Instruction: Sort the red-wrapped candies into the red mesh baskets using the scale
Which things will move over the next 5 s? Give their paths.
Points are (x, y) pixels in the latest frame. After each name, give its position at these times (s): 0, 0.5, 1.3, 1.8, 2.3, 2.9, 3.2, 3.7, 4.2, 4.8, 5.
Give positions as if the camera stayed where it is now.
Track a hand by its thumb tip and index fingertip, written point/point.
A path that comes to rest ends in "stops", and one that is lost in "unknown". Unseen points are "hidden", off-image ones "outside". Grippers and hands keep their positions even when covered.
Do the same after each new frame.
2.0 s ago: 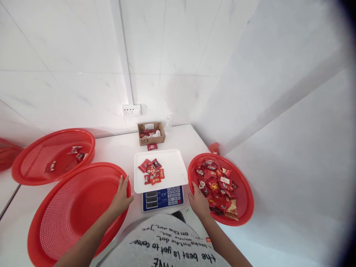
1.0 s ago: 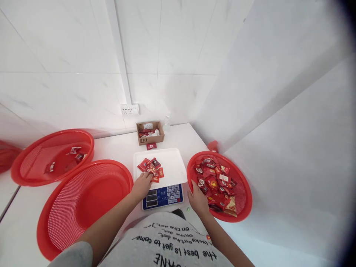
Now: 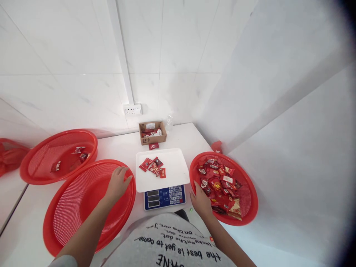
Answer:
small red wrapped candy: (129, 182) (106, 197) stops
bunch of red candy packets: (146, 164) (148, 162) (144, 169) (132, 172) (116, 179) (119, 182) stops
bunch of red patterned candies: (155, 169) (155, 169) (155, 169) (155, 169) (155, 169) (155, 169) (155, 169) (155, 169) (157, 169) (140, 176) (140, 177)
left hand: (130, 175)/(130, 168) (147, 169)/(152, 161) (144, 165)/(147, 165) (135, 170)/(136, 170) (122, 178)/(119, 179) (121, 177)/(121, 182) (121, 178)/(121, 183) (136, 177)/(138, 171) (155, 173)/(159, 168) (138, 170)/(142, 169) (139, 170)/(142, 171)

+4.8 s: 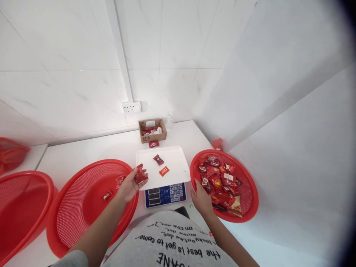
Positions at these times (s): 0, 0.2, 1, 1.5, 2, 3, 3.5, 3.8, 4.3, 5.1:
red mesh basket: (93, 207) (93, 207) (93, 207) (93, 207) (93, 207) (90, 204) (95, 183) (98, 169) (100, 161) (100, 161)
bunch of red patterned candies: (140, 175) (140, 176) (110, 167) stops
dark red wrapped candy: (159, 159) (159, 159) (159, 159) (159, 160) (166, 171) (116, 167) stops
left hand: (137, 169)/(142, 167) (138, 168)/(142, 169) (150, 172)/(157, 165) (157, 164)/(159, 160) (163, 172)/(166, 171) (140, 195)/(133, 180) (128, 187)/(130, 173) (122, 183)/(128, 169) (135, 177)/(135, 166) (154, 185)/(158, 172)
right hand: (193, 190)/(195, 179) (194, 190)/(195, 179) (193, 190)/(195, 179) (193, 189)/(195, 179) (194, 190)/(195, 179) (194, 189)/(194, 179) (194, 190)/(194, 179) (194, 190)/(195, 179) (192, 182)/(193, 178) (202, 174)/(204, 166)

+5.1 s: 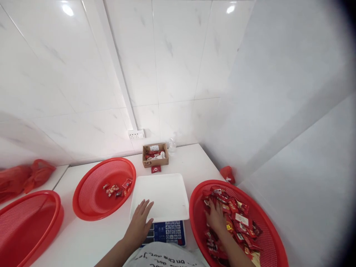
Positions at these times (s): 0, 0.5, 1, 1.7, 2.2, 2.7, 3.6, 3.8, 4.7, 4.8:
dark red picture packet: hidden hidden hidden hidden hidden hidden (218, 208) (169, 201) (143, 197) (143, 197)
dark red picture packet: hidden hidden hidden hidden hidden hidden hidden (172, 206) (156, 214) (153, 215)
small bright red candy: hidden hidden hidden hidden hidden hidden hidden (174, 216) (159, 228) (157, 229)
left hand: (148, 218)/(153, 203) (155, 221)/(160, 207) (161, 225)/(165, 211) (141, 206)/(144, 196) (114, 205)/(126, 197) (120, 198)/(126, 192) (133, 203)/(135, 194) (146, 208)/(151, 203) (144, 202)/(142, 194) (147, 208)/(149, 206)
right hand: (207, 210)/(210, 200) (209, 220)/(205, 206) (208, 220)/(205, 205) (208, 219)/(202, 207) (201, 223)/(200, 213) (196, 221)/(193, 218) (213, 209)/(216, 210) (170, 195)/(172, 196) (156, 204)/(159, 204) (154, 205)/(157, 205)

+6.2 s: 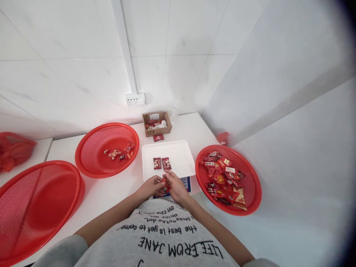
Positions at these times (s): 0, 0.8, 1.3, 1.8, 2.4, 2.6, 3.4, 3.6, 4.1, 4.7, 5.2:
small bright red candy: (166, 183) (160, 178) (159, 179) hidden hidden hidden (156, 166) (156, 166) (156, 166) hidden hidden
bunch of bright red candy packets: hidden hidden hidden hidden hidden hidden hidden (210, 163) (157, 173) (163, 168) (165, 168)
left hand: (167, 182)/(163, 183) (162, 178)/(160, 179) (160, 175)/(156, 178) (161, 174)/(162, 163) (169, 164)/(167, 154) (168, 167)/(165, 156) (162, 179)/(159, 169) (159, 180)/(156, 170) (153, 181)/(151, 171) (164, 179)/(166, 168) (169, 171)/(165, 155)
right hand: (166, 173)/(165, 171) (161, 180)/(161, 180) (162, 181)/(160, 181) (179, 177)/(178, 175) (204, 170)/(202, 168) (208, 172)/(206, 167) unknown

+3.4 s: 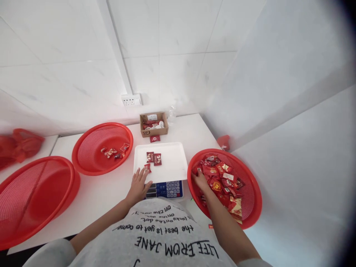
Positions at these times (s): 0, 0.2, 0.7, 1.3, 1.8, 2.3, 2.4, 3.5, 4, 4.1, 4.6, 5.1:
small bright red candy: (147, 168) (147, 168) (147, 168) hidden hidden hidden hidden (122, 159) hidden hidden hidden hidden
bunch of bright red candy packets: hidden (203, 168) (147, 174) (154, 170) (155, 169) (155, 168) (155, 167) (124, 159) hidden hidden hidden (111, 161)
left hand: (150, 181)/(149, 171) (147, 181)/(146, 171) (142, 183)/(142, 172) (153, 181)/(157, 170) (159, 173)/(157, 157) (155, 173)/(154, 160) (155, 173)/(154, 162) (121, 164)/(123, 156) unknown

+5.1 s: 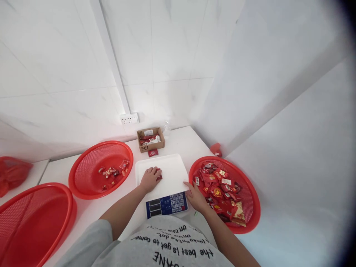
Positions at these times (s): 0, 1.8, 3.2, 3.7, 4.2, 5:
large red snack packet: hidden hidden (198, 178) (203, 184) (163, 199) (148, 183)
small red packet with white label: hidden hidden hidden hidden (171, 198) (161, 177)
left hand: (160, 179)/(162, 172) (157, 194)/(159, 186) (160, 199)/(161, 194) (164, 198)/(165, 196) (165, 194)/(163, 196) (150, 184)/(143, 178)
right hand: (188, 194)/(184, 183) (196, 185)/(194, 178) (198, 188)/(197, 179) (202, 184)/(200, 188) (169, 203)/(168, 196) (194, 188)/(192, 185)

